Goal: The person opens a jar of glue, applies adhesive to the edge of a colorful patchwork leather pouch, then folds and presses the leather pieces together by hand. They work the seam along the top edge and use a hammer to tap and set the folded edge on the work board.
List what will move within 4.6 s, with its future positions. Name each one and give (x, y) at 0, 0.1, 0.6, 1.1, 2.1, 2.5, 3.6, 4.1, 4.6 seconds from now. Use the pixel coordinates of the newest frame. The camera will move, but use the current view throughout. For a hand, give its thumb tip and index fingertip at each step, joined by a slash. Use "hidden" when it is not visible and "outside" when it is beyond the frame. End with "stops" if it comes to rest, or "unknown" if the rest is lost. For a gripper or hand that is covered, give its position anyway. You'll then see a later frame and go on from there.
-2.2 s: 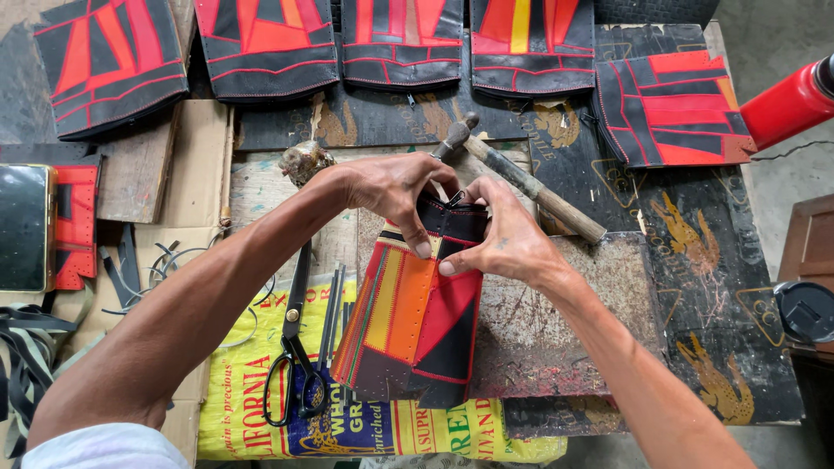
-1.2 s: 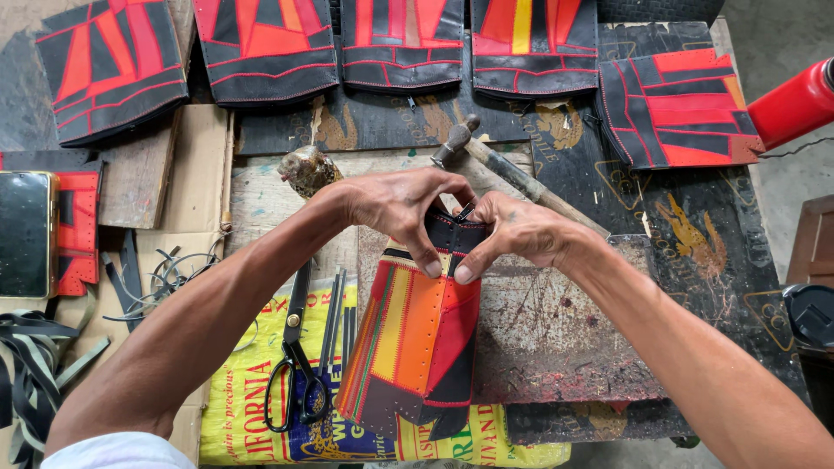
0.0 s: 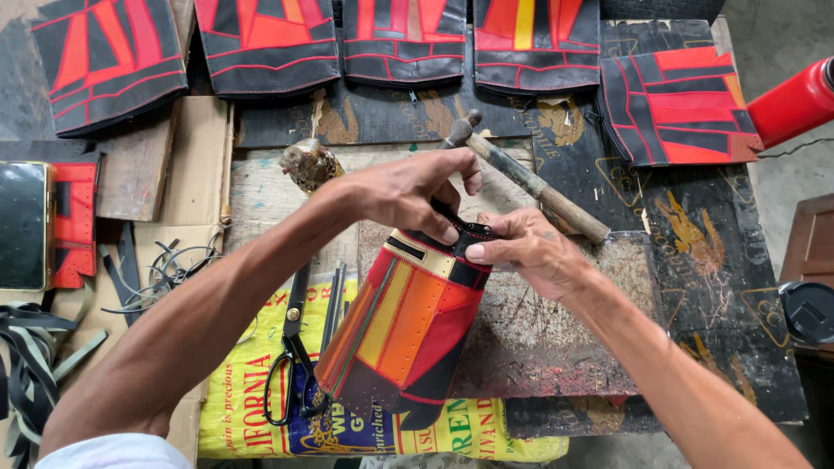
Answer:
patchwork leather pouch with cream band: (407, 319) (407, 319) (427, 292) (437, 288) (448, 292) (437, 307) (433, 308) (421, 301) (430, 316)
left hand: (445, 240)/(468, 191) (456, 242)/(476, 192) (346, 365)/(318, 340) (411, 311)/(407, 293) (354, 344)/(347, 316) (376, 312)/(414, 301) (395, 326)/(416, 304) (402, 359)/(399, 299) (407, 353)/(416, 299)
right hand: (472, 256)/(462, 247) (469, 259)/(465, 249) (507, 270)/(504, 259) (492, 277)/(493, 231) (496, 301)/(490, 254) (483, 299)/(512, 226) (472, 308)/(480, 275) (477, 291)/(481, 276) (479, 309)/(496, 282)

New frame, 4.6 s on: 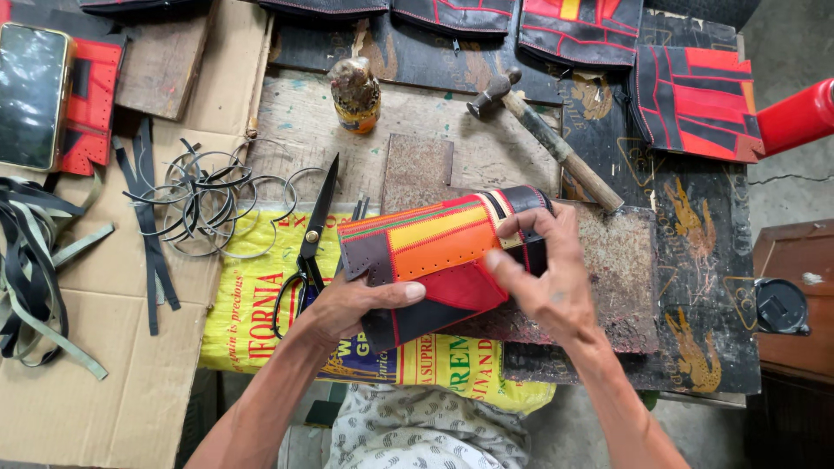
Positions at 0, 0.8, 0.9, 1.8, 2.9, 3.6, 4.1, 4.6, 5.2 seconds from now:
patchwork leather pouch with cream band: (440, 261) (444, 263) (447, 262) (596, 138) (455, 167) (468, 235) (443, 187) (453, 224) (447, 219)
left hand: (416, 291)/(427, 246) (431, 295)/(442, 258) (436, 302)/(444, 251) (435, 223)/(412, 166) (422, 283)/(393, 217) (372, 224)/(382, 195) (390, 230)/(390, 182) (269, 219)/(264, 208) (284, 225)/(285, 222)
right hand: (489, 259)/(509, 237) (478, 257)/(507, 230) (480, 252)/(511, 230) (505, 245)/(480, 216) (474, 257)/(490, 231) (570, 162)/(536, 156) (470, 272)/(500, 193) (498, 271)/(491, 210) (501, 279)/(501, 206)

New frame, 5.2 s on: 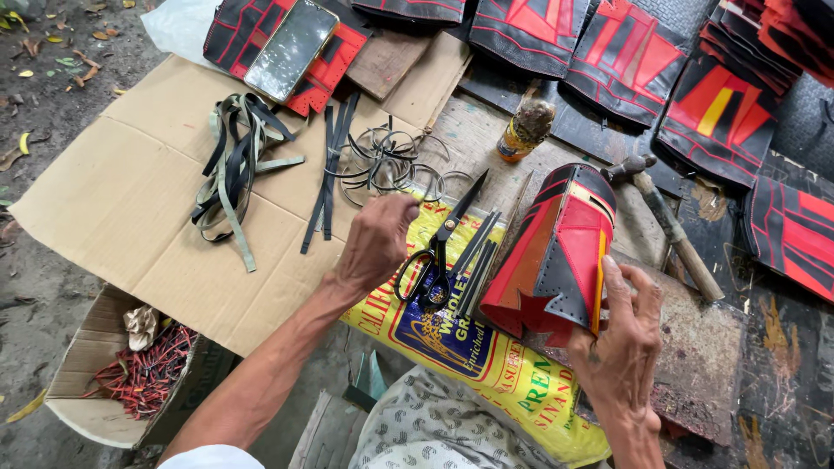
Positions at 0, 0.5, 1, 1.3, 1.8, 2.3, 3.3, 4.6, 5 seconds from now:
patchwork leather pouch with cream band: (554, 254) (558, 252) (563, 235) (564, 235) (552, 229) (535, 250) (607, 242) (590, 260) (589, 258)
thin black leather strip: hidden (384, 192) (518, 299) (544, 306) hidden hidden (501, 252) (512, 337) (518, 342)
left hand: (411, 210)/(411, 207) (385, 177)/(386, 183) (492, 302)/(502, 296) (528, 320)/(535, 323) (551, 279)/(551, 253) (545, 311)/(539, 278) (495, 258)/(498, 256) (510, 329)/(527, 316) (512, 322)/(519, 310)
right hand: (584, 323)/(611, 258) (595, 306)/(617, 250) (606, 270)/(627, 213) (602, 276)/(621, 216) (597, 308)/(635, 238) (564, 199)/(595, 154) (626, 298)/(638, 285) (527, 366)/(550, 338) (504, 362)/(546, 328)

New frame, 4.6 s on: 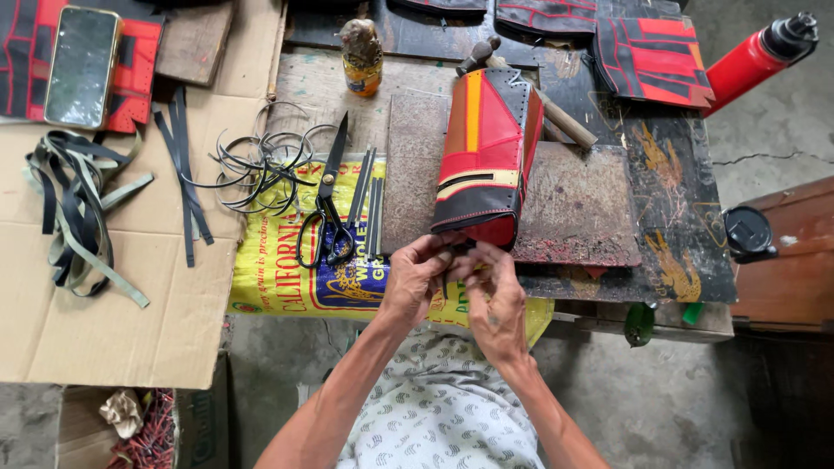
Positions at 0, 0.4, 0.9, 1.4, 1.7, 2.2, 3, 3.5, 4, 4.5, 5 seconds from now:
thin black leather strip: (451, 261) (458, 262) (479, 283) (489, 236) hidden hidden hidden hidden hidden hidden hidden
left hand: (448, 255)/(459, 236) (445, 246)/(448, 234) (425, 218)/(432, 183) (454, 195)/(452, 159) (458, 202)/(454, 164) (456, 197)/(454, 163) (450, 189)/(446, 162) (454, 187)/(450, 160) (449, 188)/(445, 160) (455, 195)/(450, 163) (467, 227)/(461, 189)
right hand: (471, 279)/(480, 245) (453, 286)/(476, 239) (464, 303)/(477, 259) (477, 290)/(481, 237) (465, 178)/(464, 153) (459, 146)/(460, 125) (463, 138)/(472, 121) (465, 121)/(457, 112) (484, 109)/(458, 99) (448, 159)/(453, 141) (473, 190)/(475, 177)

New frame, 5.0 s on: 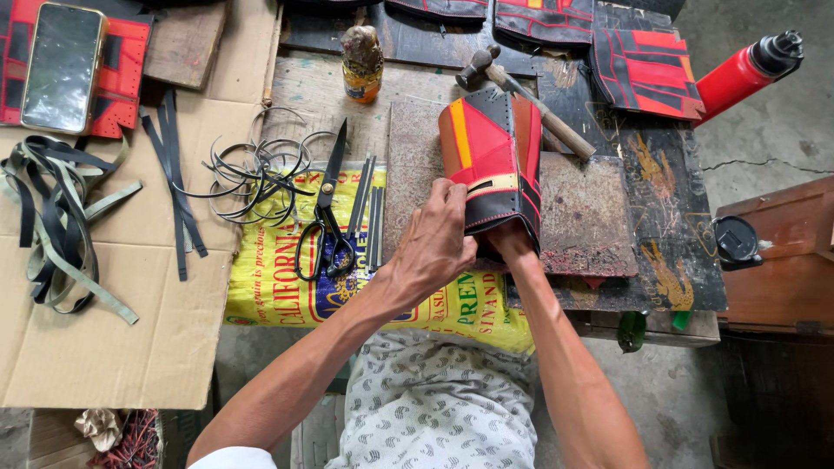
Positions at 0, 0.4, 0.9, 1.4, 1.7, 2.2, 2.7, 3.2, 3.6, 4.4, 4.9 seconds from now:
left hand: (467, 236)/(461, 198) (466, 241)/(462, 204) (465, 246)/(465, 210) (473, 262)/(476, 242) (459, 298)/(461, 287) (453, 304)/(457, 295) (448, 303)/(454, 293) (446, 303)/(451, 292) (442, 303)/(448, 293) (442, 303)/(447, 294) (447, 288)/(462, 263)
right hand: (470, 197)/(471, 184) (476, 215)/(475, 194) (480, 218)/(478, 196) (483, 225)/(485, 219) (481, 222)/(485, 211) (481, 221)/(488, 202) (481, 220)/(490, 202) (484, 211)/(491, 197) (476, 214)/(484, 200) (474, 210)/(482, 193) (472, 210)/(480, 187)

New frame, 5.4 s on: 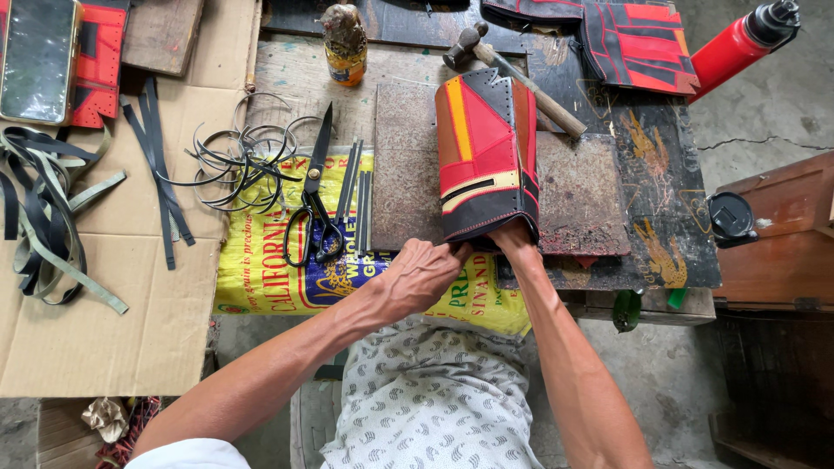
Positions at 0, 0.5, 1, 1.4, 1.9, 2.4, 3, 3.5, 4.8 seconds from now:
patchwork leather pouch with cream band: (487, 159) (487, 159) (491, 156) (493, 158) (491, 156) (485, 156) (472, 152) (475, 149) (484, 153)
left hand: (445, 270)/(459, 252) (448, 266)/(465, 249) (442, 268)/(467, 241) (447, 270)/(470, 241) (447, 271)/(469, 244) (445, 269)/(458, 252) (459, 186)/(472, 144) (461, 195)/(463, 154) (491, 205)/(481, 166)
right hand: (465, 195)/(472, 167) (466, 190)/(471, 168) (470, 178)/(476, 163) (476, 172)/(484, 150) (475, 171)/(478, 158) (477, 229)/(472, 216) (457, 254)/(447, 220) (457, 225)/(460, 186) (463, 179)/(469, 158)

